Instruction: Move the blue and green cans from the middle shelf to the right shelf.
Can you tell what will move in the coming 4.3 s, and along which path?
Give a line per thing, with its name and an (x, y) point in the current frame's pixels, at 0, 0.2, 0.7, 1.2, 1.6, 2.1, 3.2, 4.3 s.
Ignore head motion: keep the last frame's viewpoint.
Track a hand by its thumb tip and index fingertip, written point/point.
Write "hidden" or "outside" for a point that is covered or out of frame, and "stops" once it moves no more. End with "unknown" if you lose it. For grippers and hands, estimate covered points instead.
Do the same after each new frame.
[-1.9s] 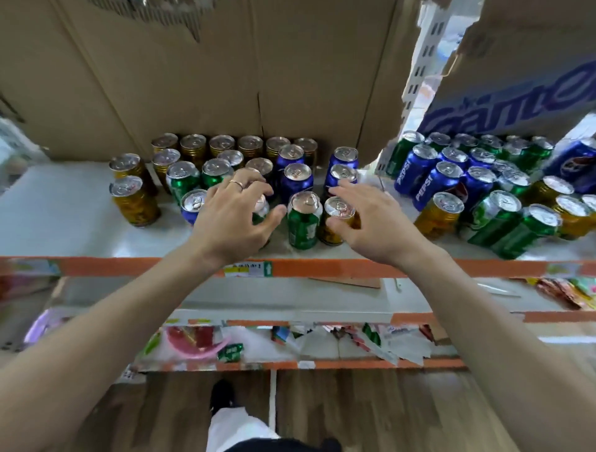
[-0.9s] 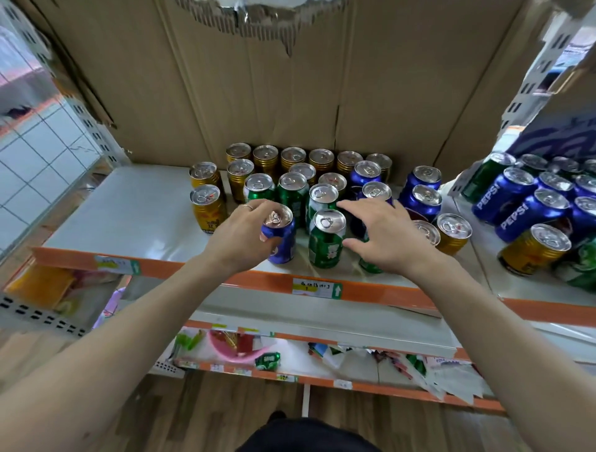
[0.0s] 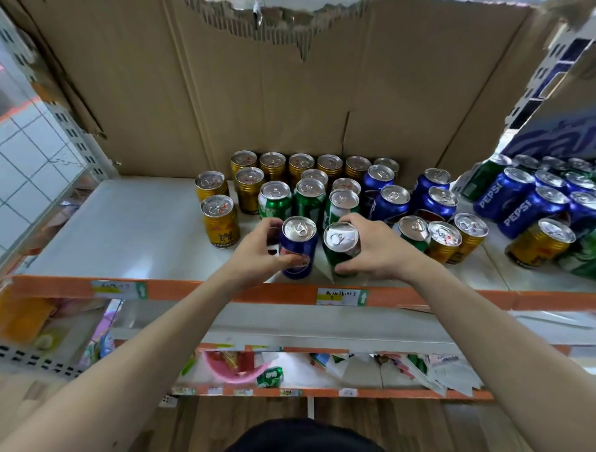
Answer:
blue Pepsi can: (298, 247) (292, 239) (401, 245) outside outside outside outside outside
green soda can: (341, 247) (354, 243) (462, 254) outside outside outside outside outside
left hand: (306, 259)/(289, 222) (299, 232)/(286, 214) (382, 225)/(381, 227) outside/(591, 293) outside outside outside outside
right hand: (333, 271)/(336, 225) (346, 241)/(357, 223) (466, 225)/(454, 222) outside outside outside outside outside

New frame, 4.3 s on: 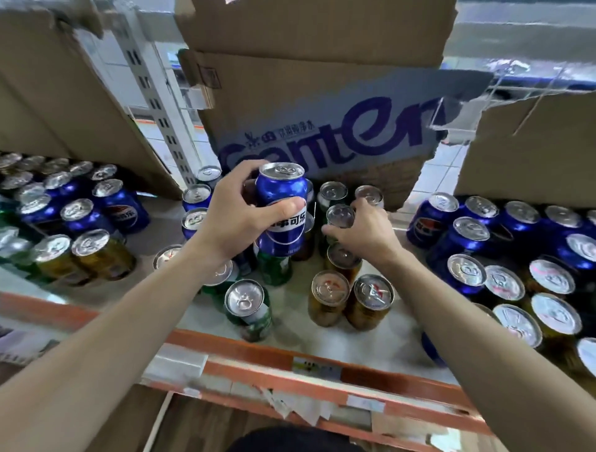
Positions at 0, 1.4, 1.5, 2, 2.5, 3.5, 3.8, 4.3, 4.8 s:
blue Pepsi can: (281, 209) (551, 220) (542, 220) (525, 239) (518, 245) stops
gold drink can: hidden (542, 323) (542, 323) (542, 323) (542, 323) (542, 323) (546, 324) outside (565, 267)
left hand: (297, 206)/(280, 175) (585, 229)/(553, 187) (574, 229)/(544, 188) (549, 260)/(525, 218) (535, 262)/(521, 221) (570, 334)/(561, 308) (553, 340)/(562, 297) outside outside/(574, 238)
right hand: (323, 227)/(352, 206) outside outside outside/(590, 218) (595, 268)/(579, 235) outside outside outside outside

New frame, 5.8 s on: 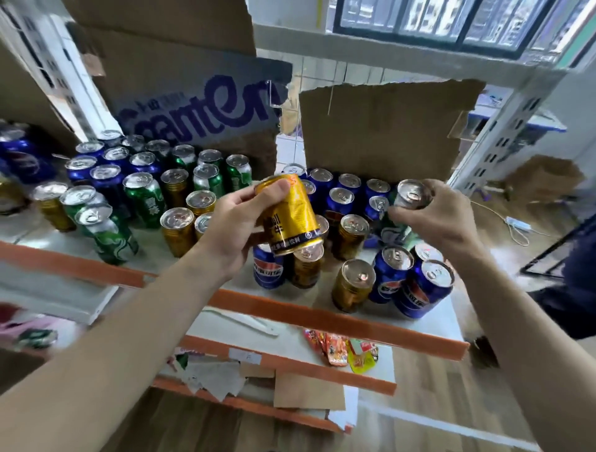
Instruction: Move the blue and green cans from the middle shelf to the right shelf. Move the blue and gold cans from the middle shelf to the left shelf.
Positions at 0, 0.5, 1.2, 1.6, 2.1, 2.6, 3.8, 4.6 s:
gold drink can: (289, 214) (227, 227) (19, 236) outside outside outside outside outside
green soda can: (407, 210) (331, 199) (110, 218) (39, 204) (101, 226) (123, 234) hidden hidden
left hand: (284, 187)/(288, 192) (231, 190)/(230, 202) (16, 198)/(41, 214) outside outside (20, 203)/(14, 197) outside outside
right hand: (389, 207)/(408, 199) (335, 172)/(326, 163) (96, 202)/(113, 178) (38, 190)/(47, 159) (89, 231)/(116, 198) (108, 239)/(138, 208) outside outside

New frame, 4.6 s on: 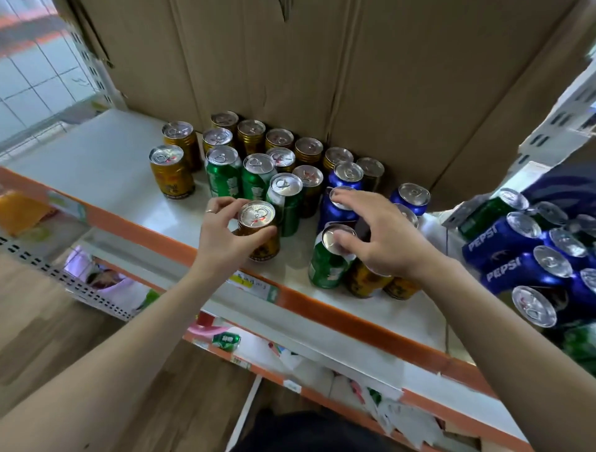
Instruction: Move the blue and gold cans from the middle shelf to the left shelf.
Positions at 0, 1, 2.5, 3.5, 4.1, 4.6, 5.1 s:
left hand: (273, 229)/(253, 204) (484, 253)/(466, 213) outside outside outside outside unknown
right hand: (334, 233)/(333, 194) (518, 274)/(513, 231) outside outside outside outside unknown

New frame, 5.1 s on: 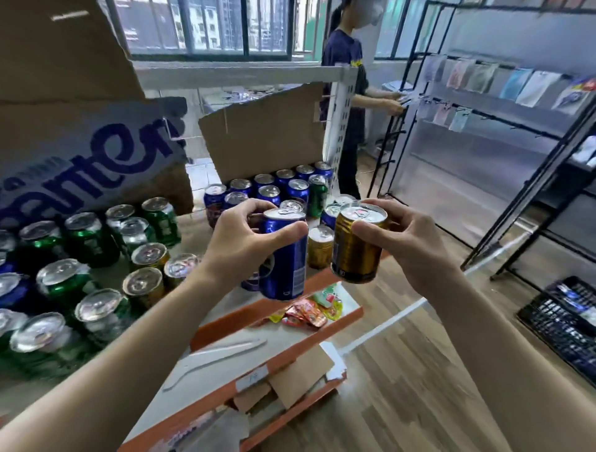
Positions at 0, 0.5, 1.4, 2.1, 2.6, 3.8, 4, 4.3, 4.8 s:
blue Pepsi can: (283, 253) (303, 218) (333, 165) (342, 171) (339, 183) stops
gold drink can: (359, 242) (371, 220) (374, 171) (370, 164) (363, 170) (230, 199) (124, 255) outside outside
left hand: (306, 228)/(280, 209) (324, 193)/(299, 180) (349, 149)/(327, 143) (355, 164)/(338, 156) (352, 177)/(332, 171) (199, 236)/(162, 226) (80, 311)/(24, 300) outside outside
right hand: (356, 231)/(356, 203) (372, 205)/(370, 186) (370, 158)/(372, 147) (373, 152)/(367, 142) (366, 160)/(360, 151) (222, 192)/(215, 173) (100, 255)/(93, 225) outside outside

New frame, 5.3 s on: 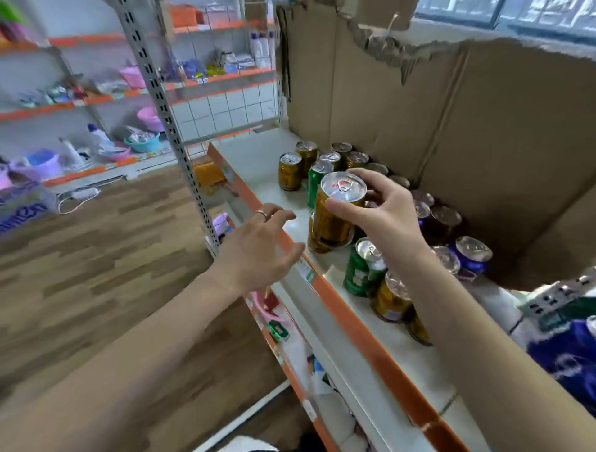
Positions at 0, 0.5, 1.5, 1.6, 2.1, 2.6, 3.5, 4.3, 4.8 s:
gold drink can: (337, 210) (287, 179) (279, 189) (279, 189) (279, 189) hidden hidden hidden hidden
blue Pepsi can: outside outside outside outside outside outside outside (587, 379) outside
left hand: (305, 239)/(294, 212) (260, 187)/(258, 170) (254, 165)/(265, 147) (257, 162)/(269, 145) (313, 257)/(344, 236) outside outside outside outside
right hand: (326, 203)/(344, 170) (269, 173)/(287, 152) (264, 168)/(291, 159) (263, 163)/(289, 151) (332, 287)/(373, 264) outside outside outside unknown

